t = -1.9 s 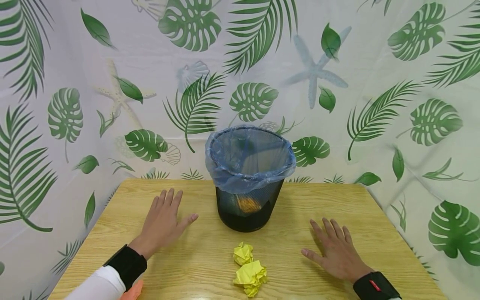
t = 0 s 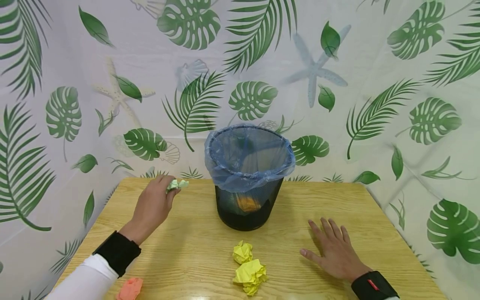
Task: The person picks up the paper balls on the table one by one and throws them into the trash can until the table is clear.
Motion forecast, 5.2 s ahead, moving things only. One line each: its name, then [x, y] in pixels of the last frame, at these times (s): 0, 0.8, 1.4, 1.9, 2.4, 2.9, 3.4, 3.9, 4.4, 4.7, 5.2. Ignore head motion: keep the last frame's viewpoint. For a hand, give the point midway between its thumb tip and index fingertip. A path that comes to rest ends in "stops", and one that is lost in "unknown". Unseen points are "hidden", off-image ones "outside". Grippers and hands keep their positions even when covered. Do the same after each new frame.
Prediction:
light green paper ball: [177, 185] [210, 145] [239, 148] hidden hidden hidden hidden hidden hidden hidden hidden
left hand: [191, 185] [223, 146] [246, 149] [245, 151] [227, 152] [210, 185] [200, 207] [196, 212] stops

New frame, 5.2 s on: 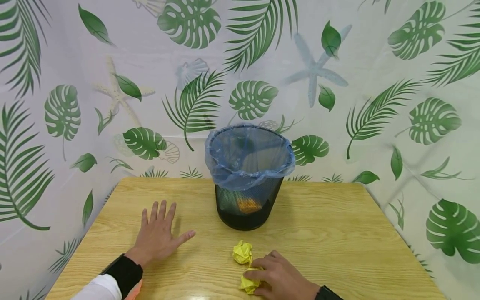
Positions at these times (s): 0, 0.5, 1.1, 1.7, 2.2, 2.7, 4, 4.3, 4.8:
large yellow paper ball: [250, 282] [255, 269] [275, 203] [277, 151] [259, 149] hidden hidden hidden hidden
right hand: [254, 274] [262, 262] [281, 200] [280, 152] [262, 147] [266, 153] [281, 183] [275, 202] [253, 235]

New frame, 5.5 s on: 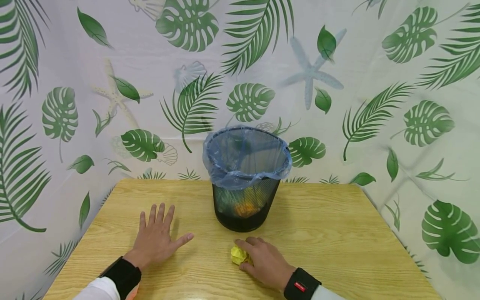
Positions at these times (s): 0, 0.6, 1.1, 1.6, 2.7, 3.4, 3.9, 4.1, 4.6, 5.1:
small yellow paper ball: [239, 254] [245, 241] [257, 213] [274, 173] [257, 154] hidden hidden hidden hidden hidden
right hand: [244, 246] [251, 234] [264, 211] [280, 174] [262, 157] [263, 155] [282, 151] [290, 159] [295, 194] [294, 213]

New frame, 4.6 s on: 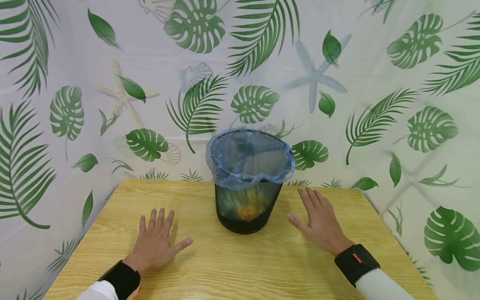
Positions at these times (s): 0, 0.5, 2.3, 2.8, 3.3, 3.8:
salmon pink paper ball: [134, 294] hidden hidden [155, 244] [182, 193] hidden
left hand: [194, 218] [194, 219] [161, 268] [175, 239] [199, 189] unknown
right hand: [297, 197] [296, 216] [297, 221] [298, 223] unknown

